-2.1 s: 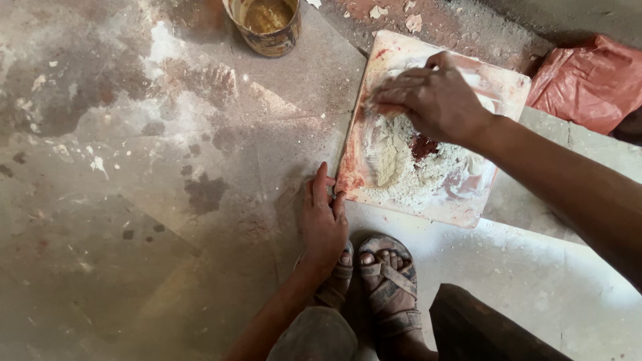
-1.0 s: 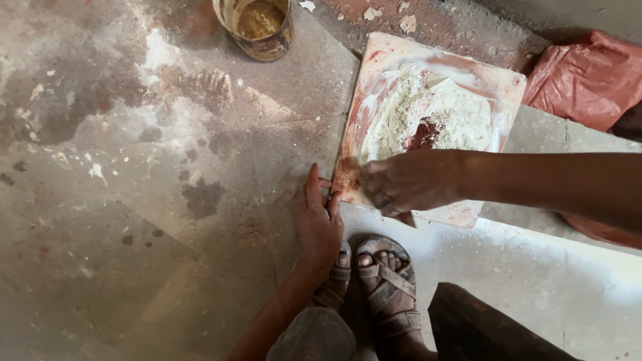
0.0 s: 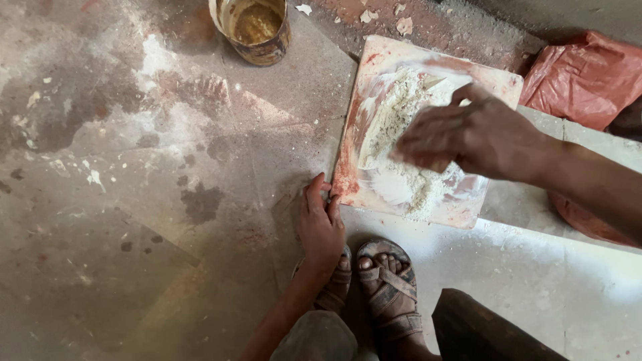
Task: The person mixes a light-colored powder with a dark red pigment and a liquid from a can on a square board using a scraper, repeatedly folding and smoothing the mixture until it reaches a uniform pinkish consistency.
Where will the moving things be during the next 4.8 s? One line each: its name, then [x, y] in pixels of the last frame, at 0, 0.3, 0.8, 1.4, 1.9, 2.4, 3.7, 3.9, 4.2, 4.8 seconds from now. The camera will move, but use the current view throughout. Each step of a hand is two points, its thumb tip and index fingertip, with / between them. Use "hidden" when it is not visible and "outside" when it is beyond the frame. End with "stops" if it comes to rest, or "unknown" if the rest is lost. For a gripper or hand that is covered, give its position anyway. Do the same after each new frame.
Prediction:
flat metal scraper: [426, 160] [456, 109] [506, 128] [457, 133] [447, 126] [443, 117] [434, 101] [432, 92] [432, 87] [445, 107]
left hand: [334, 199]/[322, 175] [337, 196]/[322, 173] [342, 196]/[333, 174] [426, 146]/[424, 141] [442, 90]/[453, 63] [432, 79]/[436, 73] [417, 70]/[420, 64] [415, 67]/[416, 56] [408, 67]/[415, 70] [430, 74]/[434, 61]
right hand: [436, 145]/[405, 155] [470, 118]/[457, 103] [514, 132]/[510, 120] [503, 167]/[510, 143] [487, 125]/[473, 85] [469, 131]/[471, 79] [437, 148]/[448, 102] [444, 137]/[452, 117] [463, 144]/[462, 131] [482, 122]/[499, 68]

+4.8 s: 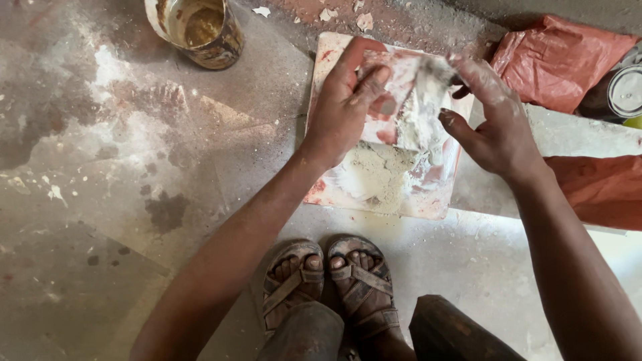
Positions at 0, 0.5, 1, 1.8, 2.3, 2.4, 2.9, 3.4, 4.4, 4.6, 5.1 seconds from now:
flat metal scraper: [403, 102] [402, 91] [396, 82] [365, 75] [372, 89] [375, 91] [393, 109] [399, 124] [387, 120] [390, 108] [387, 93]
left hand: [385, 70]/[389, 57] [384, 57]/[387, 42] [372, 58]/[374, 53] [346, 59]/[348, 51] [348, 65]/[350, 56] [351, 66]/[355, 56] [371, 74]/[376, 60] [379, 90]/[392, 72] [367, 85]/[374, 79] [366, 79]/[370, 68] [359, 70]/[360, 56]
right hand: [442, 115]/[452, 61] [411, 144]/[413, 80] [412, 126]/[403, 110] [422, 119]/[421, 119] [439, 131]/[424, 89] [456, 104]/[436, 70] [431, 120]/[416, 93] [438, 100]/[426, 86] [409, 154]/[394, 106] [387, 169]/[383, 119] [397, 147]/[385, 139]

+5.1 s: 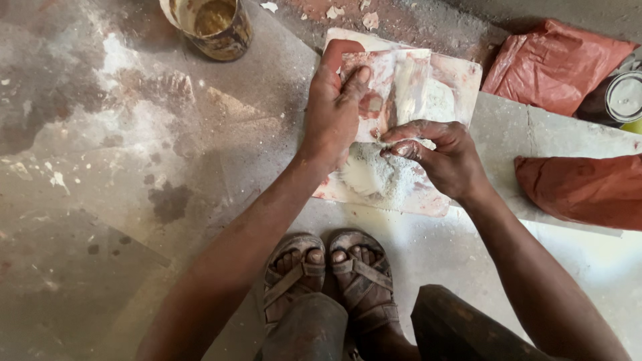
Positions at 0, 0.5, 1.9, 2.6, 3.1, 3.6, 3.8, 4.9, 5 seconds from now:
flat metal scraper: [389, 95] [362, 68] [369, 97] [466, 49] [418, 28] [398, 63] [372, 68] [351, 150] [353, 157]
left hand: [363, 73]/[364, 59] [334, 48]/[340, 21] [350, 120]/[353, 120] [378, 170]/[383, 131] [331, 206]/[328, 176] [339, 204]/[326, 174] [341, 204]/[324, 173] [337, 203]/[315, 169] [335, 202]/[313, 169]
right hand: [398, 148]/[387, 139] [424, 145]/[414, 148] [399, 152]/[394, 126] [469, 38]/[470, 17] [431, 9]/[444, 8] [414, 53]/[407, 53] [387, 64]/[376, 60] [369, 152]/[342, 155] [376, 164]/[345, 162]

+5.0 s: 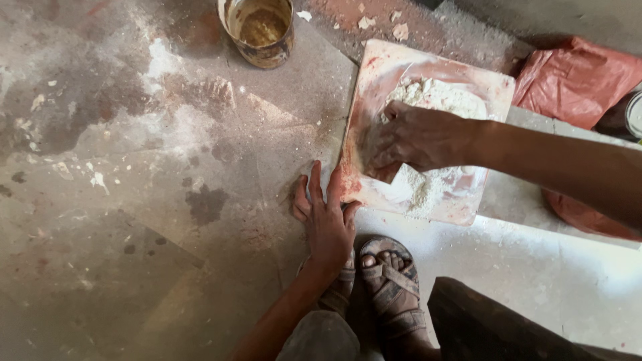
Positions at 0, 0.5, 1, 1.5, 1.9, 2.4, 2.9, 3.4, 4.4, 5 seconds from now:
flat metal scraper: [379, 160] [377, 148] [402, 193] [401, 186] [429, 221] [458, 194] [396, 137] [435, 81] [460, 98] [477, 74]
left hand: [359, 204]/[340, 170] [361, 205]/[339, 169] [357, 205]/[336, 168] [359, 206]/[335, 168] [360, 204]/[341, 168] [358, 204]/[340, 165] [359, 205]/[338, 165] [357, 203]/[348, 163] [361, 207]/[356, 167] [361, 206]/[355, 166]
right hand: [403, 168]/[371, 165] [401, 150]/[366, 153] [422, 197]/[391, 191] [425, 189]/[385, 186] [442, 213]/[406, 214] [467, 183]/[467, 175] [415, 116]/[386, 139] [463, 66]/[449, 60] [472, 108]/[487, 121] [497, 75]/[508, 84]

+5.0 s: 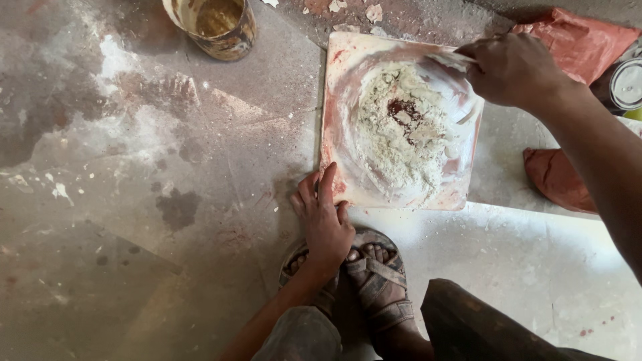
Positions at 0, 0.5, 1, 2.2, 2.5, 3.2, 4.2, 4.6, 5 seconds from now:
flat metal scraper: [451, 62] [464, 134] [442, 187] [412, 146] [400, 124] [406, 131] [414, 138] [400, 163] [401, 131]
left hand: [342, 205]/[332, 165] [345, 206]/[334, 166] [354, 206]/[329, 169] [350, 202]/[330, 166] [350, 202]/[330, 165] [352, 204]/[329, 168] [329, 174]/[297, 144] [257, 71]/[158, 26] [244, 47]/outside
right hand: [471, 63]/[482, 71] [492, 142]/[497, 141] [441, 185]/[432, 187] [440, 141]/[415, 146] [426, 120]/[410, 128] [434, 126]/[409, 124] [444, 134]/[420, 126] [431, 168]/[398, 164] [424, 123]/[400, 124]

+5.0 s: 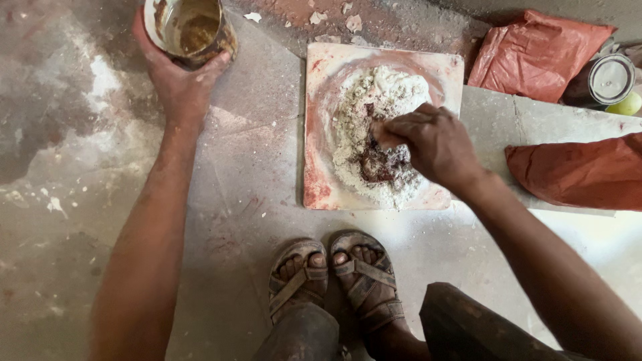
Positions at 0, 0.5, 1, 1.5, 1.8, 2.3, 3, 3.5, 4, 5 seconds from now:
flat metal scraper: [386, 133] [405, 130] [427, 133] [425, 129] [387, 128] [385, 127] [389, 124] [391, 96] [394, 125] [391, 132]
stained open tin can: [190, 27] [300, 60] [359, 93] [370, 97] [324, 63] [196, 88] [184, 96] stops
left hand: [232, 58]/[150, 8] [316, 104]/[271, 29] [342, 135]/[358, 64] [358, 139]/[359, 58] [342, 111]/[289, 30] [235, 114]/[157, 76] [244, 151]/[169, 139] [326, 208]/[303, 173] [326, 211]/[306, 176] [326, 211]/[308, 176]
right hand: [407, 126]/[385, 127] [432, 112]/[398, 127] [451, 130]/[425, 123] [447, 130]/[420, 122] [414, 123]/[394, 119] [410, 105]/[391, 107] [424, 108]/[392, 112] [417, 80]/[399, 80] [425, 115]/[398, 120] [433, 126]/[404, 127]

